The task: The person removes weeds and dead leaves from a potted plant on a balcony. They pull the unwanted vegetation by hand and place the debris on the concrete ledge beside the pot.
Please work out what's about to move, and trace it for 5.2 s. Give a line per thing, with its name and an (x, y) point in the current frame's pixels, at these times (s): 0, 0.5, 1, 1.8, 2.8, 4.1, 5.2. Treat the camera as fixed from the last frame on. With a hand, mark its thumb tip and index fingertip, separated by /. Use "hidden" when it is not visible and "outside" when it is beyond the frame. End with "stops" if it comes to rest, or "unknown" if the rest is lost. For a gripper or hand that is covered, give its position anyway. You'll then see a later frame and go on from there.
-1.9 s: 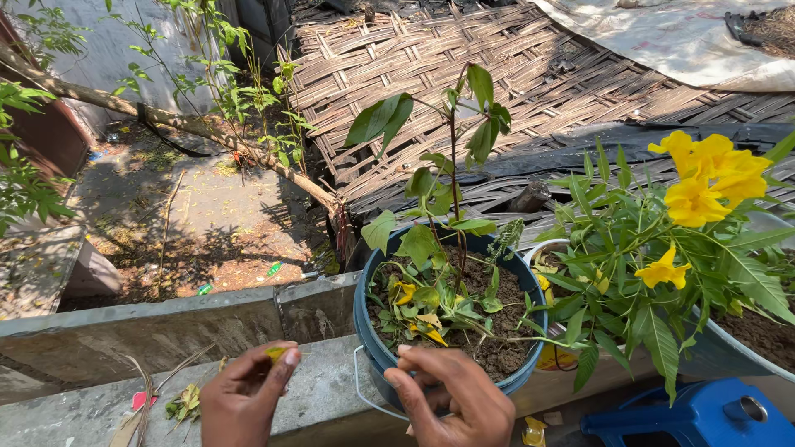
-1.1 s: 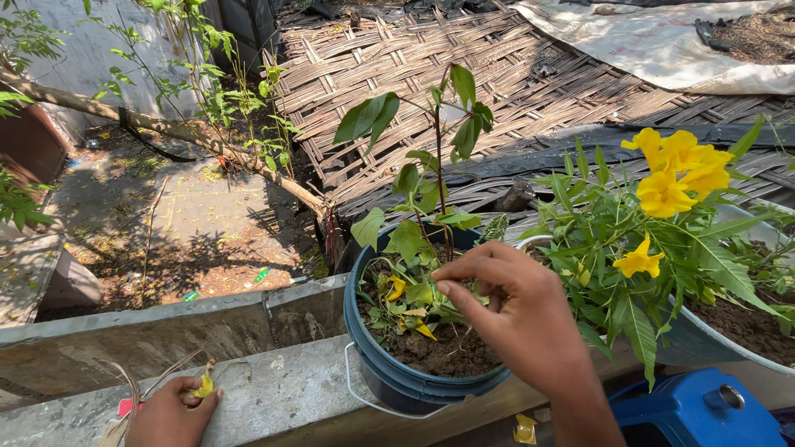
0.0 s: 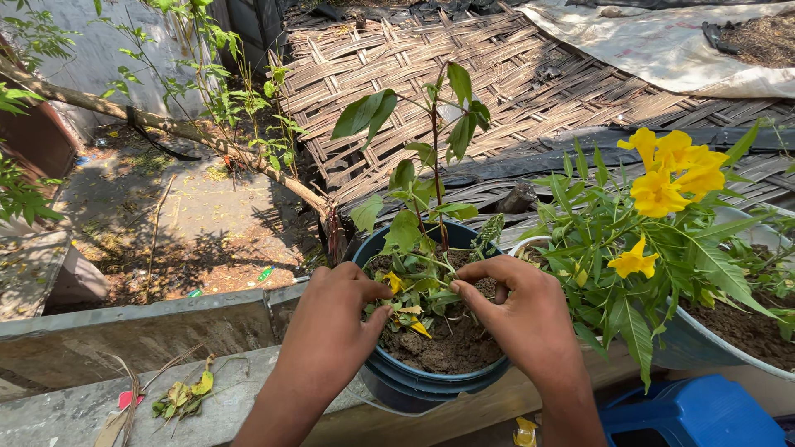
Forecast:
yellow trumpet-shaped blossom: (420, 328) (410, 315) (400, 284) (314, 363) (226, 364) (228, 378) (228, 378)
crumpled yellow blossom: (393, 282) (393, 282) (393, 282) (393, 282) (393, 282) (398, 277) (239, 323)
small orange withered petal: hidden hidden (388, 272) (276, 299) hidden hidden hidden
left hand: (387, 310)/(387, 291) (406, 288)/(400, 278) (372, 268)/(374, 262) (255, 300)/(257, 291) (194, 357)/(189, 345) (382, 284)/(374, 276) (228, 340)/(217, 338)
right hand: (458, 288)/(464, 272) (457, 288)/(463, 272) (416, 312)/(414, 276) (325, 393)/(345, 383) (224, 383)/(237, 375) (497, 276)/(495, 260) (358, 307)/(353, 279)

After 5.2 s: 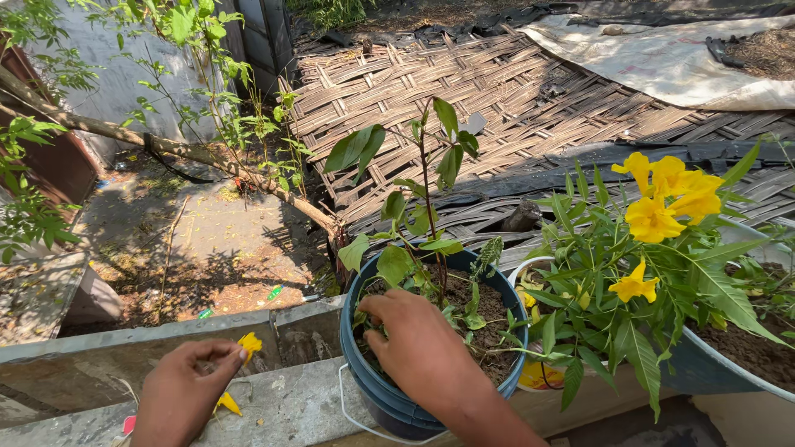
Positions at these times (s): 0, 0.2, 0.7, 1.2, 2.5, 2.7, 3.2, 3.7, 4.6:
crumpled yellow blossom: (250, 344) (222, 376) (214, 397) stops
tan dried leaf: hidden hidden (383, 338) hidden (192, 415) stops
small yellowish-green leaf: hidden hidden hidden hidden (413, 338) (411, 335) (416, 324) (421, 314) (313, 342)
left hand: (239, 360)/(228, 358) (215, 384)/(211, 384) (201, 396)/(196, 392) (326, 427)/(330, 401) (181, 407)/(167, 395) (210, 409)/(202, 390) (314, 423)/(323, 400) (377, 363)/(367, 329) (314, 352)/(316, 340)
right hand: (365, 331)/(361, 302) (365, 334)/(364, 313) (393, 353)/(393, 338) (370, 407)/(373, 398) (449, 353)/(449, 331) (417, 350)/(411, 323) (409, 338)/(401, 320) (440, 325)/(436, 310) (424, 387)/(425, 370)

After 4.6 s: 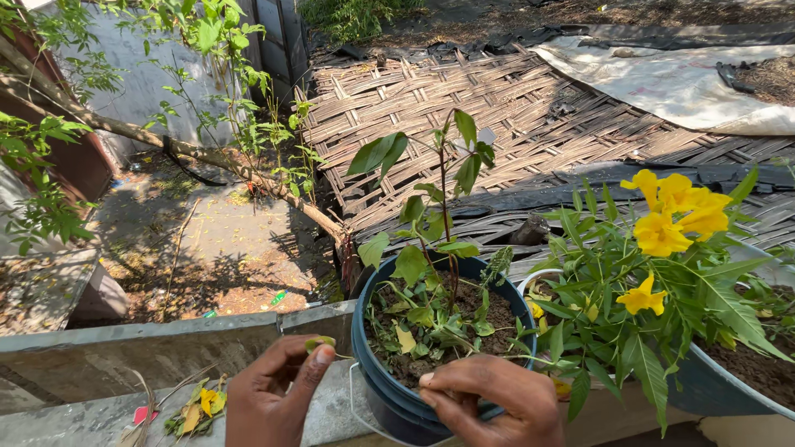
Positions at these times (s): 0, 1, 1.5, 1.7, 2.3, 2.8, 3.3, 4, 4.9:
small yellowish-green leaf: (320, 344) (215, 392) hidden hidden hidden hidden hidden hidden hidden
pale yellow pointed leaf: (405, 338) (405, 338) (405, 338) (405, 338) (405, 338) (418, 345) (415, 348) hidden (238, 341)
small green leaf scrap: hidden hidden hidden hidden hidden hidden hidden (475, 317) (290, 376)
left hand: (322, 355)/(324, 342) (214, 399)/(201, 401) (215, 380)/(219, 393) (300, 369)/(296, 356) (399, 351)/(401, 334) (408, 352)/(412, 335) (413, 356)/(407, 352) (404, 323)/(398, 315) (217, 359)/(219, 346)
right hand: (432, 393)/(434, 376) (245, 386)/(247, 379) (262, 432)/(265, 418) (357, 416)/(361, 406) (431, 364)/(430, 338) (436, 349)/(437, 330) (486, 338)/(483, 326) (483, 324)/(478, 304) (299, 382)/(299, 371)

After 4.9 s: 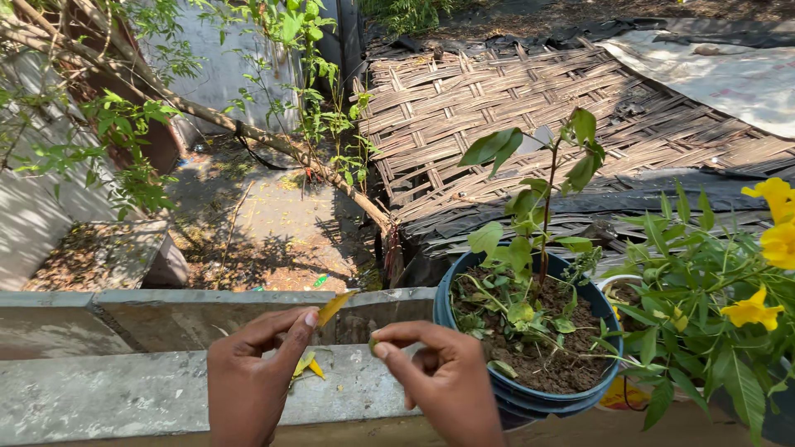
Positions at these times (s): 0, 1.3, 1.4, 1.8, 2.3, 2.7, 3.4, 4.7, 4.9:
pale yellow pointed leaf: (333, 308) hidden hidden (284, 369) stops
wilted green weed sprig: hidden hidden hidden hidden hidden hidden (494, 298) (434, 316) (388, 320)
left hand: (309, 323)/(308, 311) (300, 344)/(307, 341) (341, 333)/(348, 330) (471, 325)/(458, 307) (457, 305)/(451, 301) (488, 304)/(469, 291) (491, 280)/(477, 280) (411, 280)/(409, 280) (377, 277)/(374, 275)
right hand: (385, 352)/(382, 343) (343, 385)/(332, 371) (375, 395)/(362, 379) (552, 338)/(543, 320) (521, 333)/(509, 317) (496, 357)/(502, 306) (507, 317)/(504, 285) (445, 324)/(448, 308) (393, 324)/(398, 310)

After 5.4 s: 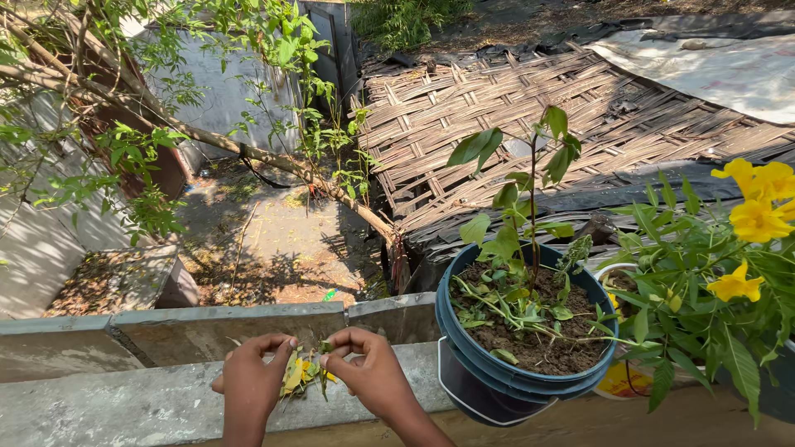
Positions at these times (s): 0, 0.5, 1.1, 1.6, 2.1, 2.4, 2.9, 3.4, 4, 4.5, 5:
left hand: (294, 341)/(287, 341) (284, 365)/(279, 367) (291, 363)/(285, 362) (291, 336)/(286, 338) (438, 322)/(447, 301) (452, 302)/(467, 281) (474, 271)/(472, 259) (469, 292)/(474, 278) (466, 292)/(469, 285) (477, 292)/(474, 281) (437, 272)/(437, 267)
right hand: (324, 359)/(330, 351) (317, 371)/(323, 361) (308, 374)/(318, 362) (323, 363)/(328, 359) (518, 350)/(534, 329) (582, 317)/(588, 303) (525, 315)/(526, 308) (531, 300)/(530, 286) (509, 300)/(507, 267) (509, 306)/(507, 283) (510, 308)/(509, 288)

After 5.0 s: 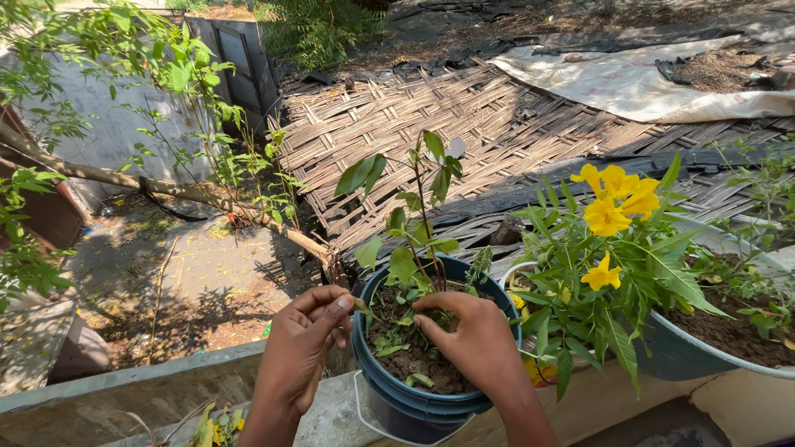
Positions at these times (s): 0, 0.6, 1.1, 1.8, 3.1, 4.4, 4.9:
small olive-green leaf: (361, 307) (258, 371) (213, 425) hidden hidden hidden hidden
small dry stem piece: hidden hidden hidden hidden hidden (203, 413) outside
left hand: (345, 300)/(348, 294) (252, 373)/(254, 367) (207, 431)/(203, 430) (211, 396)/(209, 392) (365, 332)/(376, 330) (201, 429)/(197, 420) outside

